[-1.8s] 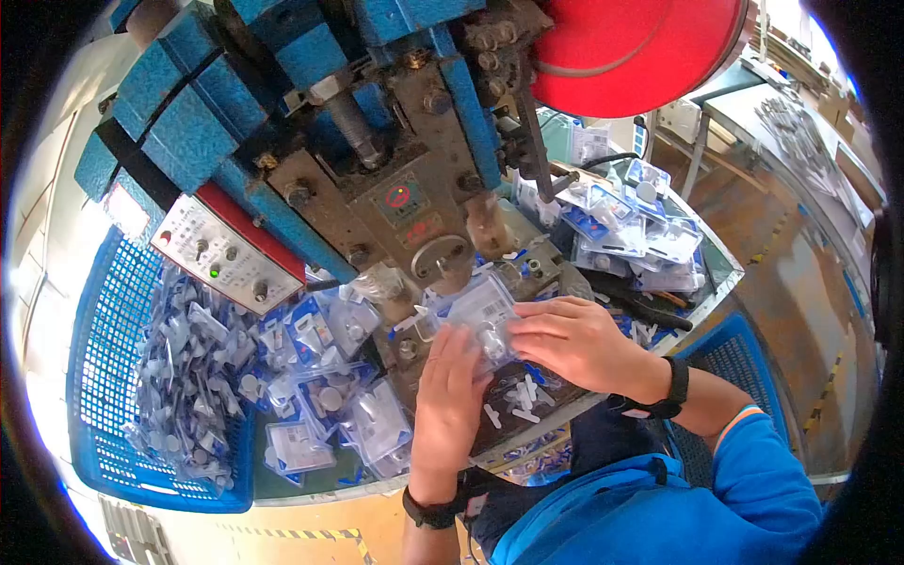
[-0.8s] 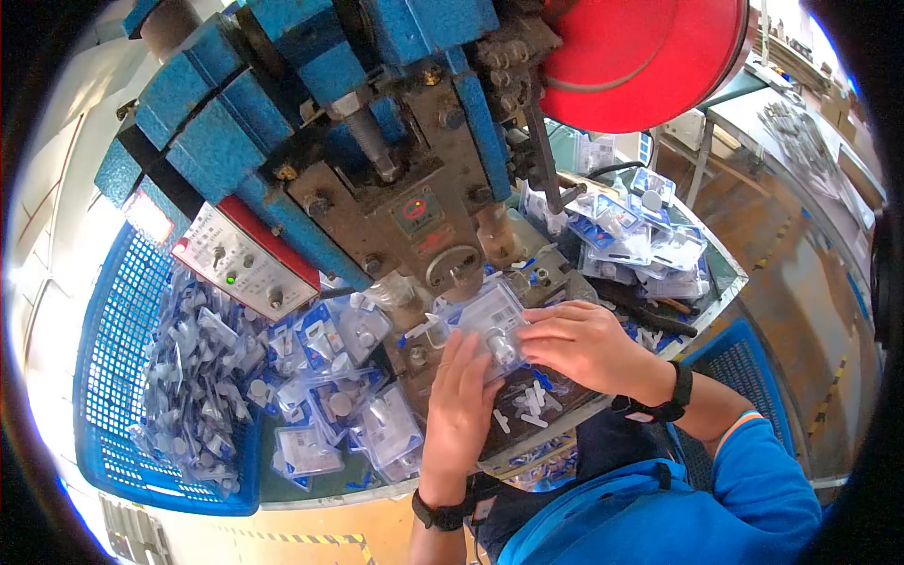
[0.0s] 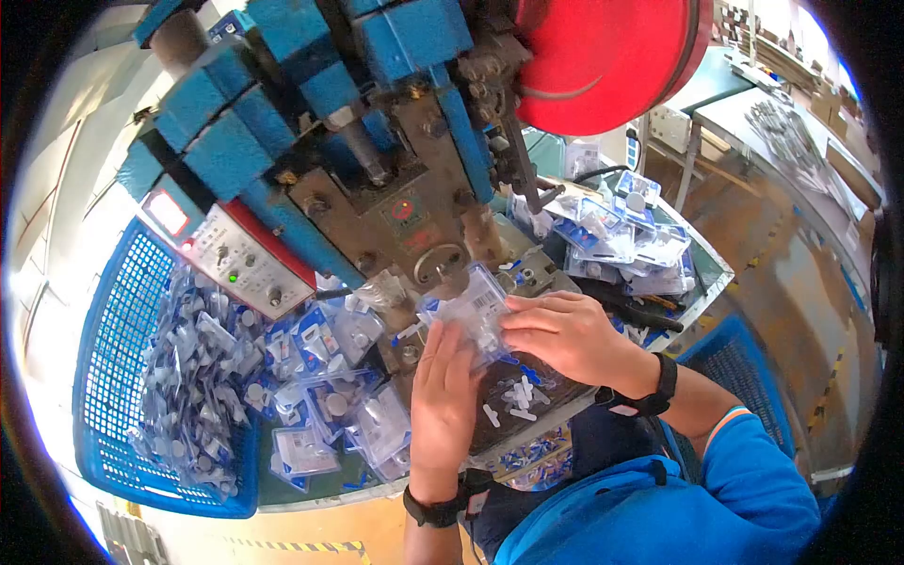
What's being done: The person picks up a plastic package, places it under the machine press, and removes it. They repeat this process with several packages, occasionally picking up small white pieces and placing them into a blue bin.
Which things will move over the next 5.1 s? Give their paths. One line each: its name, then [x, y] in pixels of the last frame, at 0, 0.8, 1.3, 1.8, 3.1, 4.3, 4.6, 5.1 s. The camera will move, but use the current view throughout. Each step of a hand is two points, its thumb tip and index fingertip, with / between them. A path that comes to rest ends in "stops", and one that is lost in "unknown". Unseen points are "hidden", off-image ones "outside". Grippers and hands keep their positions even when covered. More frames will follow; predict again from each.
clear blister package with blue card: [475, 312] [485, 353] [494, 428] [509, 438] [526, 468] [509, 476] [490, 453] [702, 401]
left hand: [471, 376]/[467, 346] [500, 396]/[492, 365] [513, 465]/[497, 423] [480, 450]/[496, 434] [498, 456]/[514, 439] [475, 471]/[480, 458] [434, 471]/[448, 446] [517, 451]/[518, 435]
right hand: [523, 350]/[513, 340] [539, 408]/[527, 398] [529, 427]/[515, 397] [512, 456]/[510, 441] [545, 468]/[545, 457] [518, 474]/[516, 467] [553, 538]/[552, 529] [722, 406]/[712, 375]

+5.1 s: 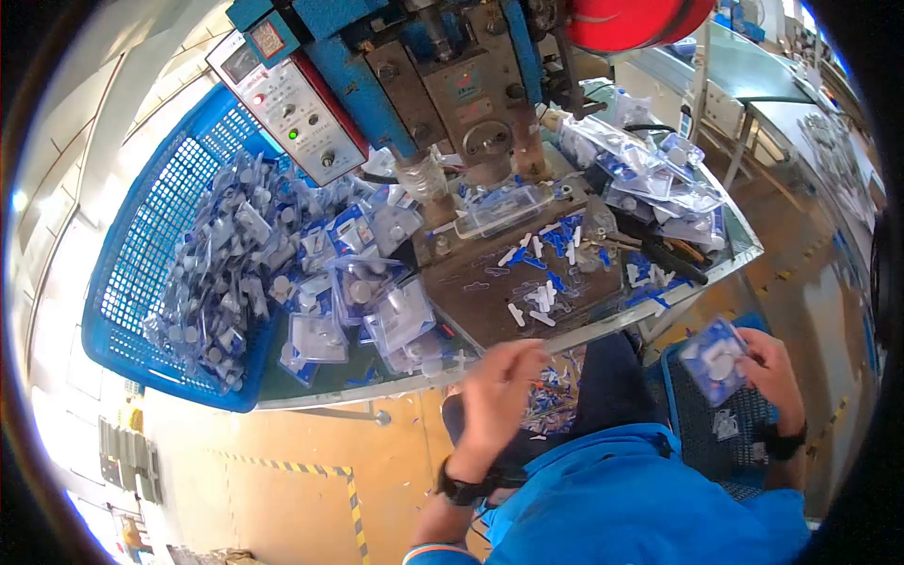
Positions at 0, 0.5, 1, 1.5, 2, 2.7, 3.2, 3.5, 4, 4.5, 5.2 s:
clear blister package with blue card: [400, 316] [358, 293] [551, 279] [515, 227] [513, 219] [510, 217] [511, 216] [512, 215] [511, 210] [490, 292] [518, 359]
left hand: [530, 355]/[534, 340] [351, 332]/[345, 324] [524, 280]/[511, 246] [515, 281]/[511, 257] [516, 270]/[508, 249] [515, 269]/[506, 249] [514, 272]/[508, 252] [514, 268]/[509, 249] [525, 249]/[520, 247] [529, 335]/[460, 299] [485, 361]/[500, 340]
right hand: [736, 369]/[730, 336] [651, 337]/[639, 307] [582, 304]/[569, 275] [557, 258]/[543, 236] [559, 254]/[544, 232] [556, 251]/[540, 231] [558, 256]/[542, 235] [559, 254]/[543, 238] [559, 241]/[549, 227] [516, 370]/[495, 353] [527, 344]/[525, 322]

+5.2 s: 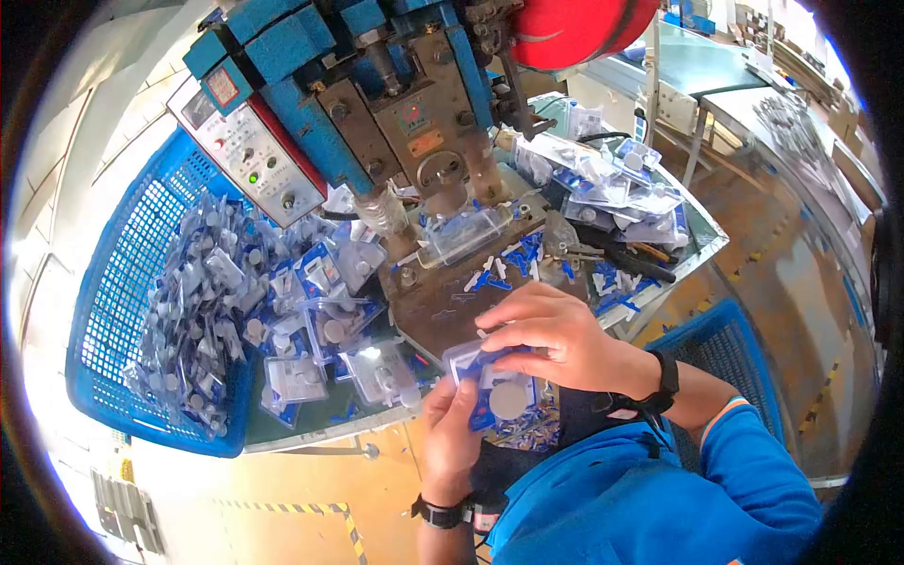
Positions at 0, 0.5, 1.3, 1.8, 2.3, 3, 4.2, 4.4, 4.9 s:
clear blister package with blue card: [492, 381] [491, 363] [456, 349] [455, 358] [443, 355] [426, 348] [422, 362] [407, 360] [465, 364]
left hand: [460, 386]/[472, 364] [454, 377]/[468, 362] [426, 381]/[436, 367] [432, 391]/[440, 368] [413, 400]/[425, 371] [403, 404]/[418, 366] [396, 412]/[412, 381] [373, 411]/[392, 373] [410, 389]/[437, 358]
right hand: [499, 366]/[494, 344] [487, 371]/[486, 357] [452, 368]/[445, 343] [456, 366]/[463, 354] [438, 387]/[439, 358] [430, 387]/[429, 379] [422, 391]/[411, 374] [445, 429]/[421, 421] [546, 414]/[542, 370]

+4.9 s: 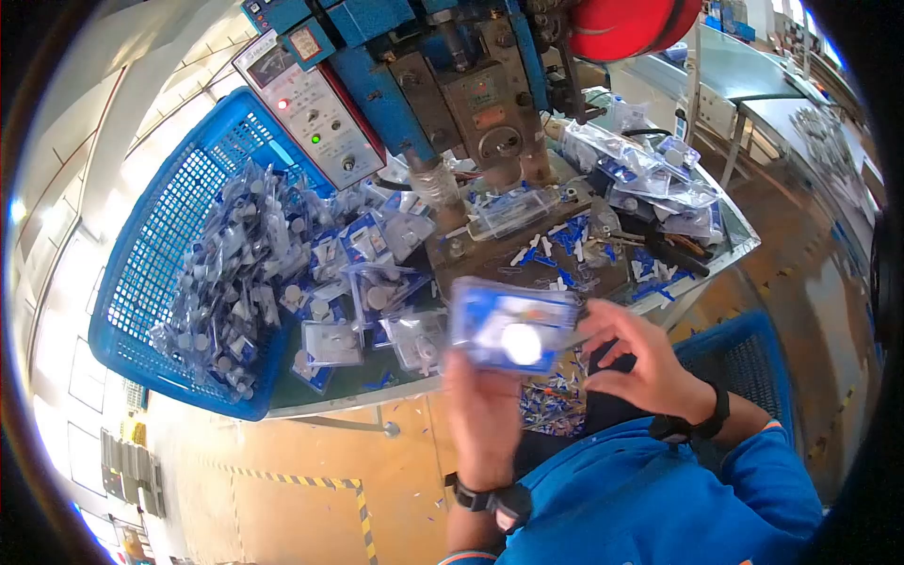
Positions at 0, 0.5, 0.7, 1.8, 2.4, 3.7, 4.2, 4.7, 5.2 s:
clear blister package with blue card: [417, 340] [417, 340] [398, 356] [546, 209] [525, 205] stops
left hand: [456, 349]/[484, 322] [400, 359]/[373, 355] [405, 365]/[378, 348] [537, 286]/[532, 263] [513, 276]/[516, 252] stops
right hand: [585, 385]/[584, 341] [755, 371]/[750, 330] [663, 330]/[652, 289] [591, 254]/[584, 243] [571, 251]/[561, 239] [563, 244]/[559, 234] stops

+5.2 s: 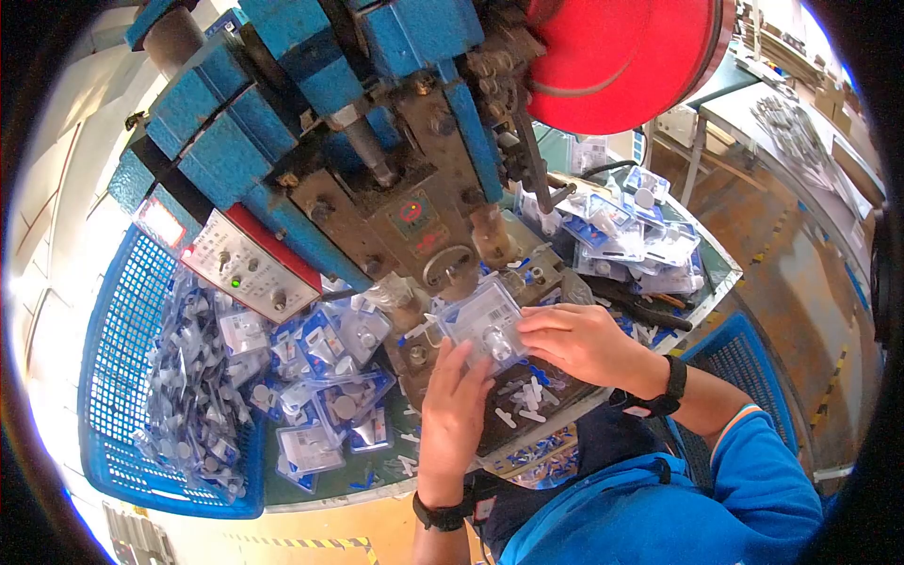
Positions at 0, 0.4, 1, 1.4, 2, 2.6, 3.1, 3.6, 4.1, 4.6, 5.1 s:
clear blister package with blue card: [483, 326] [479, 319] [486, 322] [471, 411] [505, 449] [498, 451] [583, 442] hidden hidden hidden hidden
clear blister package with blue card: [350, 403] [350, 403] [350, 403] [350, 403] [350, 403] [350, 403] [350, 403] [315, 426] [485, 391] [488, 332] [482, 325]
left hand: [484, 385]/[484, 361] [477, 381]/[480, 357] [492, 373]/[479, 341] [459, 449]/[452, 414] [469, 451]/[488, 426] [463, 459]/[492, 432] [540, 439]/[565, 417] [306, 450]/[288, 446] [459, 418]/[461, 379] [485, 389]/[478, 360] [481, 382]/[478, 357]
right hand: [530, 352]/[527, 340] [533, 344]/[527, 337] [538, 369]/[529, 356] [538, 403]/[531, 358] [505, 453]/[494, 440] [515, 489]/[525, 477] [609, 450]/[596, 423] [699, 407]/[698, 376] [549, 431]/[535, 382] [548, 365]/[531, 348] [534, 357]/[524, 340]

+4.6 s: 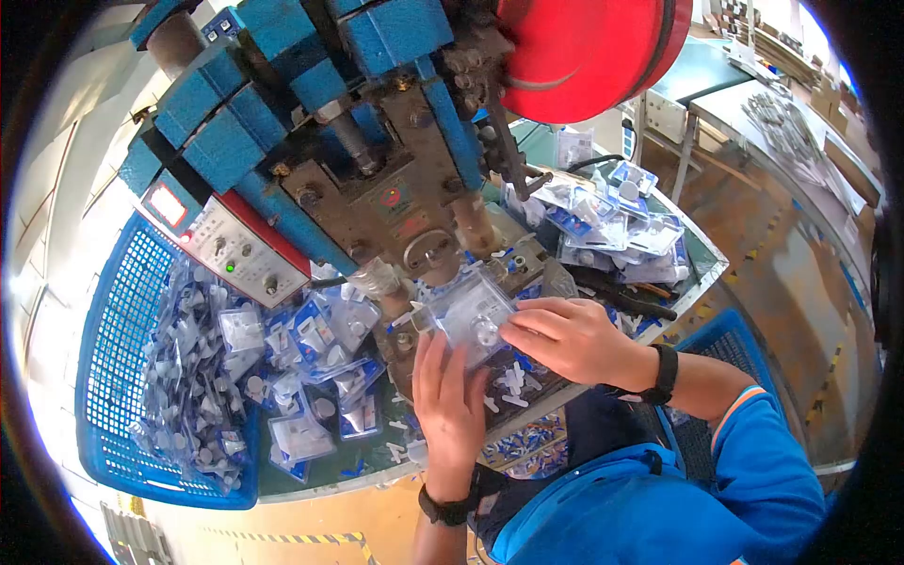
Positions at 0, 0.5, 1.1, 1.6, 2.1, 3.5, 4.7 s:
clear blister package with blue card: [470, 318] [466, 312] [467, 312] [467, 312] [468, 313] [458, 390] [459, 431]
left hand: [468, 373]/[460, 343] [465, 367]/[461, 342] [468, 367]/[464, 337] [469, 368]/[465, 336] [467, 368]/[465, 335] [458, 429]/[457, 383] [426, 436]/[438, 420]
right hand: [528, 349]/[511, 332] [515, 342]/[505, 325] [515, 342]/[508, 330] [514, 341]/[508, 327] [516, 341]/[508, 329] [522, 387]/[509, 336] [492, 463]/[490, 452]

